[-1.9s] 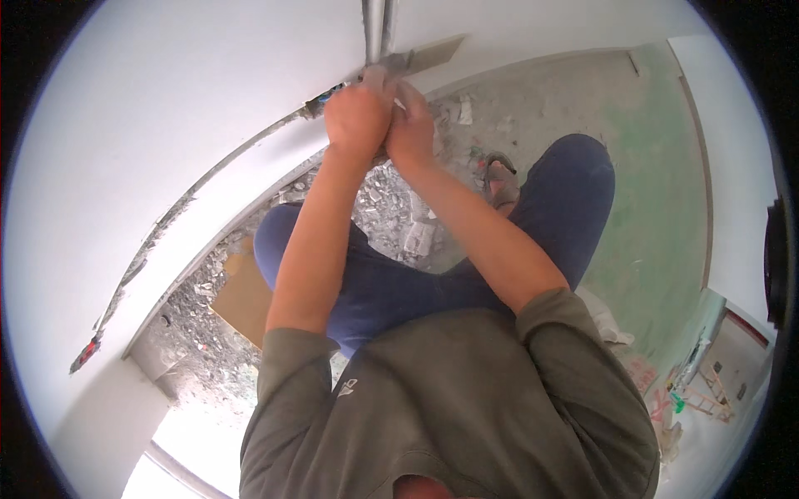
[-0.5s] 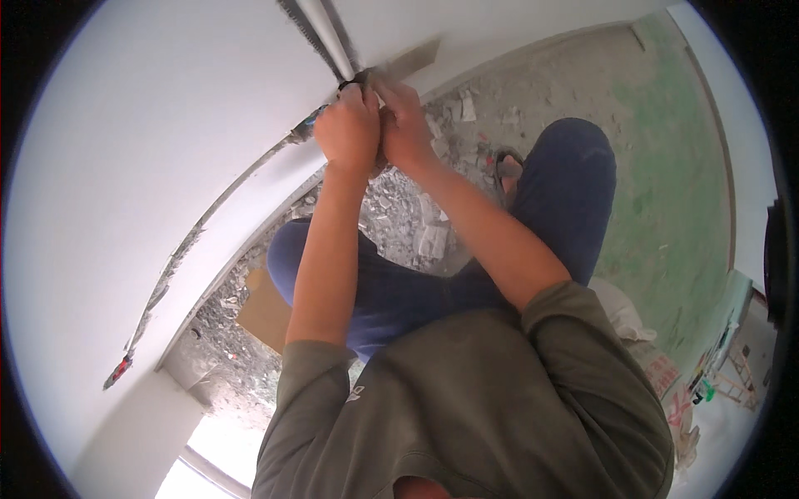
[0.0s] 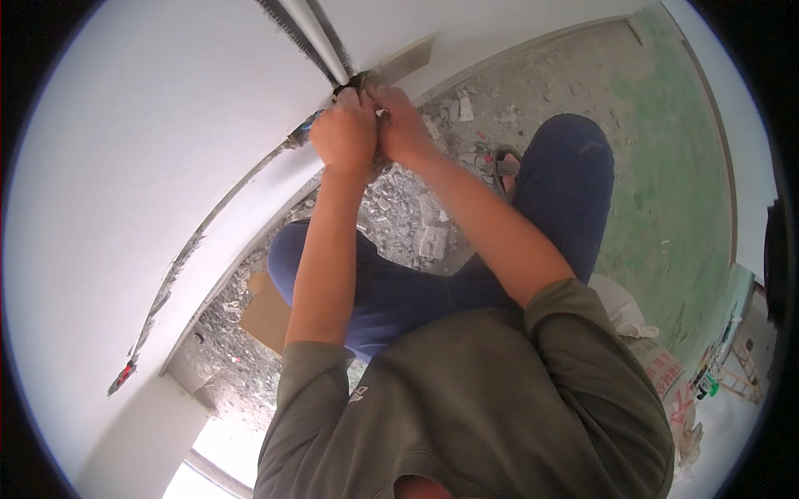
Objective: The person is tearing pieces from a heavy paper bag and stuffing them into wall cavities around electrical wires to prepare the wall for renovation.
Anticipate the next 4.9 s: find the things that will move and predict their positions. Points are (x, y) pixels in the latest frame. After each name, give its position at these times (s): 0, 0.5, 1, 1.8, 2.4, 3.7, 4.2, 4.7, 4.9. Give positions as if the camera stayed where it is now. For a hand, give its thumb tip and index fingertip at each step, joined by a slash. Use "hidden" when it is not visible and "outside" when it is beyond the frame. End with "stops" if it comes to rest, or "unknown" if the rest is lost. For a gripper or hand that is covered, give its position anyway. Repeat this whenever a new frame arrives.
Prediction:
cardboard piece with black handwriting: (378, 162) hidden hidden (380, 166) (392, 163) (352, 196) (342, 208) (346, 210) (351, 209)
left hand: (366, 91)/(354, 105) (356, 100)/(355, 89) (357, 95)/(354, 88) (353, 104)/(361, 105) (352, 90)/(368, 98) (337, 134)/(338, 145) (326, 146)/(326, 151) (331, 147)/(330, 150) (336, 147)/(337, 150)
right hand: (378, 113)/(367, 87) (375, 119)/(374, 89) (351, 128)/(365, 86) (368, 86)/(376, 85) (366, 84)/(368, 80) (347, 90)/(356, 83) (349, 97)/(361, 89) stops

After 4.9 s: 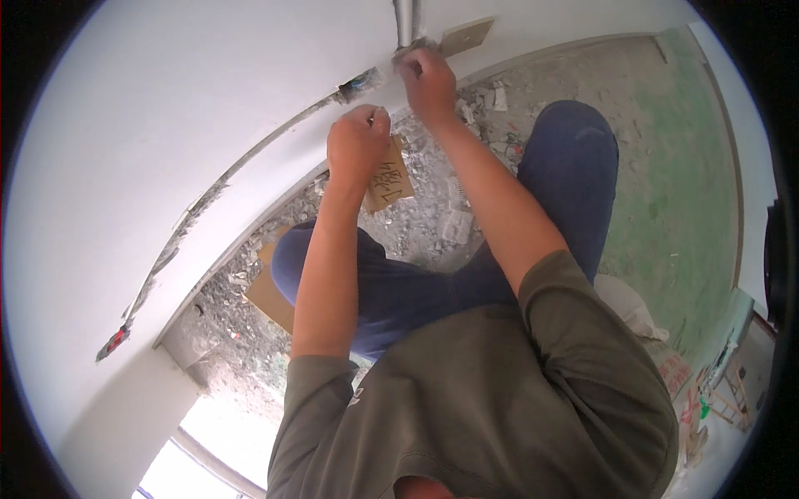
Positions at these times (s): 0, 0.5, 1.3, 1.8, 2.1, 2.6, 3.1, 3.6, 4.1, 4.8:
cardboard piece with black handwriting: (388, 176) (389, 175) (387, 176) (386, 177) (394, 161) (412, 129) (392, 116) (385, 113) (386, 109) (384, 105)
left hand: (381, 111)/(379, 116) (381, 110)/(379, 114) (379, 111)/(377, 114) (378, 111)/(378, 115) (371, 103)/(376, 104) (380, 111)/(391, 117) (366, 108)/(375, 106) (366, 104)/(375, 111) (361, 99)/(369, 98) (352, 90)/(361, 90)
right hand: (399, 66)/(405, 63) (399, 64)/(405, 59) (397, 55)/(414, 48) (395, 55)/(410, 48) (407, 63)/(419, 70) (400, 103)/(407, 101) (390, 87)/(398, 97) (385, 92)/(397, 94) (389, 78)/(398, 89) (382, 74)/(394, 88)

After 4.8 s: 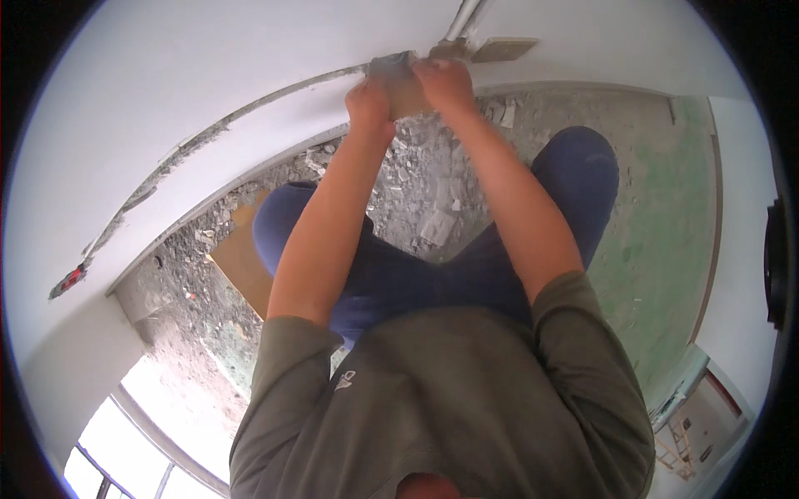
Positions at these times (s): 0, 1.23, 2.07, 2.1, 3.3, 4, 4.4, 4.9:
cardboard piece with black handwriting: (404, 92) (404, 72) (406, 63) (405, 63) (410, 68) (399, 67) (397, 65) (390, 66)
left hand: (378, 70)/(387, 72) (381, 78)/(398, 73) (389, 68)/(403, 73) (387, 67)/(403, 73) (407, 75)/(403, 66) (396, 78)/(389, 78) (390, 81)/(384, 80) (394, 81)/(393, 74)
right hand: (413, 62)/(418, 79) (403, 78)/(409, 67) (403, 68)/(417, 63) (402, 68)/(416, 64) (424, 79)/(434, 70) (407, 103)/(410, 70) stops

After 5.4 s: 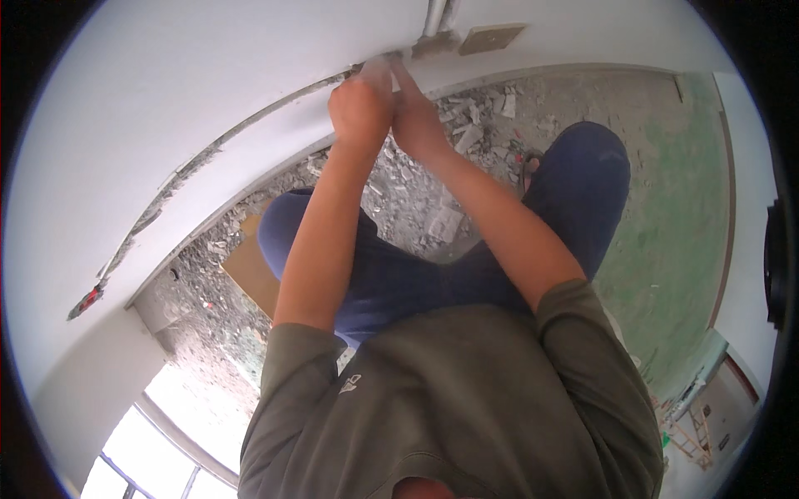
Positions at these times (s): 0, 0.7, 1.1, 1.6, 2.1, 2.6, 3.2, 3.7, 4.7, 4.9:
left hand: (390, 67)/(384, 68) (382, 76)/(382, 77) (384, 71)/(381, 75) (375, 82)/(378, 81) (377, 72)/(377, 80) (380, 72)/(376, 76) (381, 70)/(391, 79) (386, 65)/(395, 80) (381, 59)/(396, 78) (381, 71)/(392, 94)
right hand: (388, 103)/(395, 61) (399, 66)/(397, 63) (390, 56)/(393, 70) (394, 62)/(390, 67) (396, 58)/(388, 63) (395, 62)/(391, 58) (397, 63)/(396, 57) (404, 72)/(403, 81) (394, 62)/(395, 82) (395, 69)/(394, 86)

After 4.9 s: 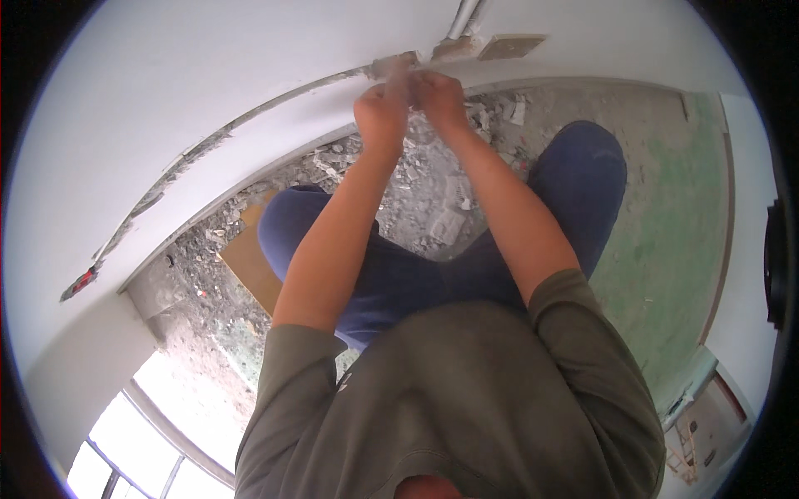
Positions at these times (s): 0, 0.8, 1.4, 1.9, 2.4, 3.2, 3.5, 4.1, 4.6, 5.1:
cardboard piece with black handwriting: (393, 65) (411, 60) (380, 66) (380, 66) (380, 66) hidden hidden hidden hidden hidden
large torn brown cardboard sheet: (250, 262) (250, 262) (284, 257) (274, 282) (260, 325) (181, 401) (202, 413) outside (630, 328) (707, 208)
left hand: (397, 70)/(405, 94) (420, 124)/(415, 124) (248, 246)/(237, 236) (246, 299)/(240, 297) (228, 351)/(223, 346) (128, 446)/(129, 445) (159, 438)/(157, 429) outside (588, 439)/(578, 431) (708, 218)/(701, 220)
right hand: (411, 70)/(408, 86) (407, 67)/(421, 84) (429, 108)/(443, 109) (469, 153)/(467, 136) (459, 158)/(456, 147) (623, 195)/(616, 181) (674, 360)/(670, 356) (715, 275)/(715, 273) (713, 342)/(711, 339) (684, 406)/(682, 401)

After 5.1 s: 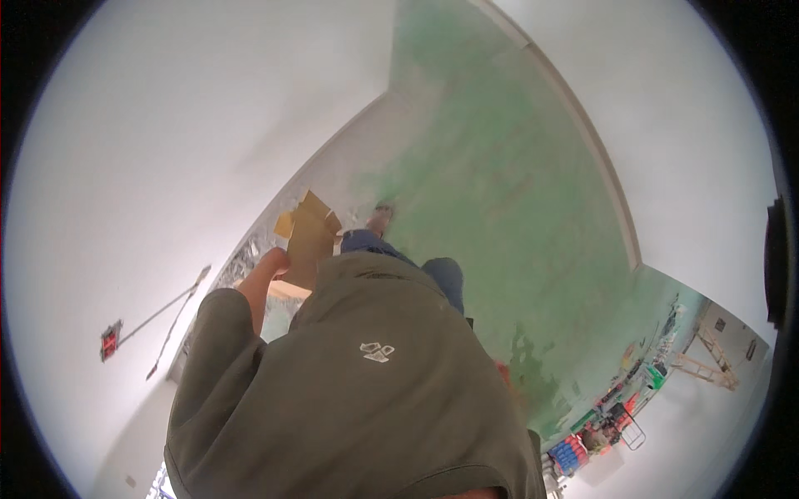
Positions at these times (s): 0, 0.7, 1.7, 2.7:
large torn brown cardboard sheet: (308, 243) (387, 236) outside outside
left hand: (274, 275)/(273, 277) (394, 276)/(388, 276) outside outside
right hand: (481, 353)/(480, 348) (604, 168)/(600, 165) (560, 48)/(555, 48) unknown

